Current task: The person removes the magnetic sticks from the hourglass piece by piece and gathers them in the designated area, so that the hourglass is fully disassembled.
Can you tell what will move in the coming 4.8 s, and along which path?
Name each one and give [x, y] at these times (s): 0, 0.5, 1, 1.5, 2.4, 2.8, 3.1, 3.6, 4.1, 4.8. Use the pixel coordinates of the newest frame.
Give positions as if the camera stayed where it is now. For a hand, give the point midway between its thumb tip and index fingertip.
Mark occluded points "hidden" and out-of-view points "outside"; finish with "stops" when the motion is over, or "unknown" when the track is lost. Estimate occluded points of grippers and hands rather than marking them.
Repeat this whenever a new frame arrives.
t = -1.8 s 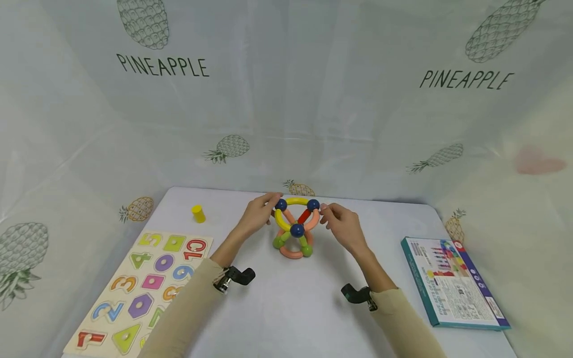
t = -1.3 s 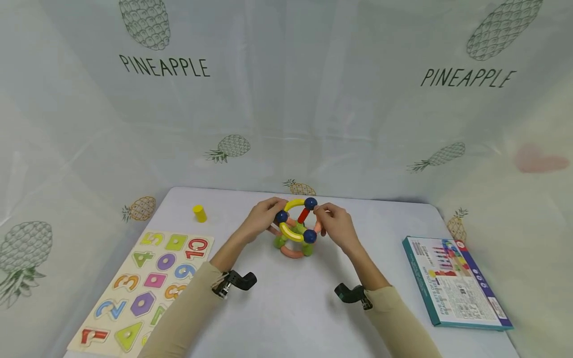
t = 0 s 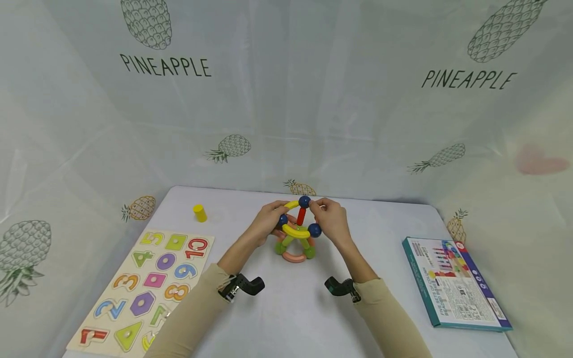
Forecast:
curved pink magnetic stick: [317, 217] [322, 215] [333, 241] [335, 256] stops
right hand: [312, 207] [319, 203] [328, 234] [332, 249] [325, 218] [308, 202] [302, 203] stops

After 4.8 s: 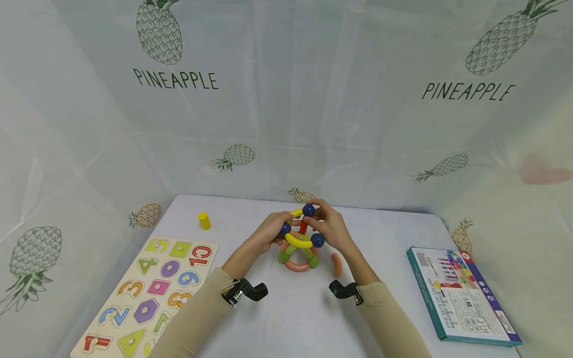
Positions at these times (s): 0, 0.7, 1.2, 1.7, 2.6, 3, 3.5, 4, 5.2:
blue magnetic ball: [309, 210] [310, 211] [312, 211] [318, 207] [334, 230] [332, 231] [330, 232] stops
right hand: [306, 212] [308, 212] [310, 212] [315, 208] [336, 231] [333, 233] [335, 232] [335, 232] [304, 230]

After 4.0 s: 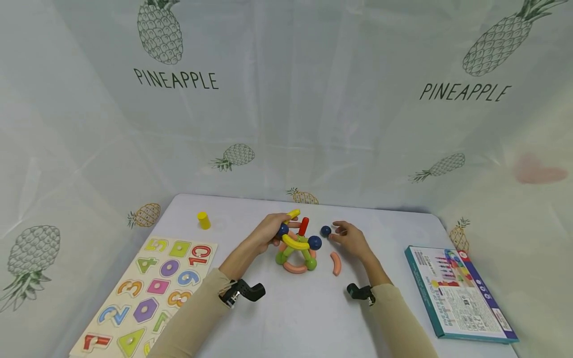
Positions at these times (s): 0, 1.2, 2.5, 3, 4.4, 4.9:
red magnetic stick: [304, 226] [304, 229] [308, 226] [329, 248] [330, 296] [330, 297]
right hand: [334, 232] [304, 230] [308, 227] [330, 248] [332, 292] [327, 250]

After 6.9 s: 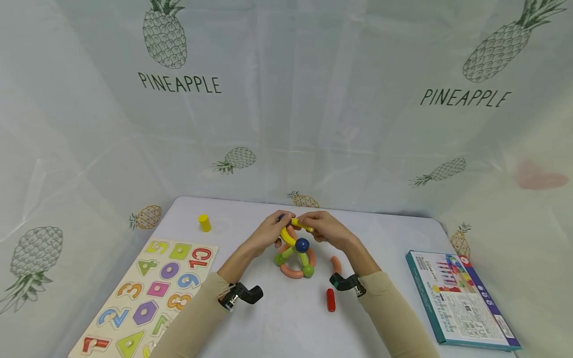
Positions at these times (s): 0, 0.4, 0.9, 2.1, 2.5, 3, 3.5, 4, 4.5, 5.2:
curved yellow magnetic stick: [302, 225] [300, 220] [316, 222] [343, 268] stops
blue magnetic ball: [280, 218] [281, 217] [281, 217] [282, 218] [283, 219] [287, 218] [288, 218] [291, 217] stops
right hand: [299, 225] [298, 220] [319, 225] [346, 266] [337, 247] [298, 221] [288, 222] [289, 220] stops

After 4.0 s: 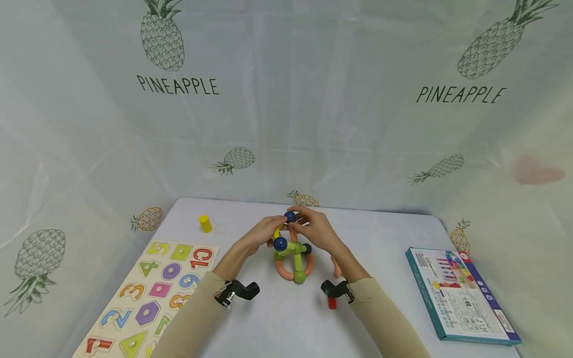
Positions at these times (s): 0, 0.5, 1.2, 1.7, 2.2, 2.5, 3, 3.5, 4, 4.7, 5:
blue magnetic ball: [290, 216] [290, 216] [293, 217] [297, 212] [333, 216] [339, 230] stops
curved yellow magnetic stick: [277, 235] [277, 235] [278, 236] [278, 235] [277, 235] [278, 236] [277, 236] [278, 236] [276, 237] [275, 236] [279, 223]
right hand: [289, 219] [290, 220] [292, 220] [297, 214] [335, 218] [341, 232] [340, 236] [341, 234] [303, 231] [293, 234] [295, 232]

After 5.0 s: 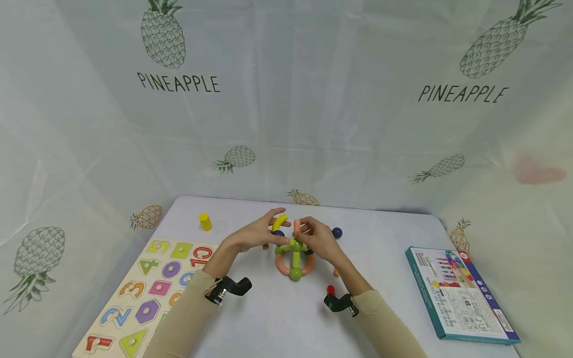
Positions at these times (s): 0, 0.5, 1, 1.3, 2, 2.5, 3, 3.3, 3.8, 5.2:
straight pink magnetic stick: [297, 229] [298, 229] [301, 229] [312, 230] [343, 284] [341, 295] [337, 296] stops
curved yellow magnetic stick: [279, 222] [288, 216] [289, 218] [289, 219] [289, 219] [289, 219] [289, 221] [289, 220] [289, 220] [298, 231]
right hand: [296, 231] [297, 232] [301, 231] [312, 230] [344, 281] [340, 291] [339, 292] [337, 292] [322, 246] [291, 226]

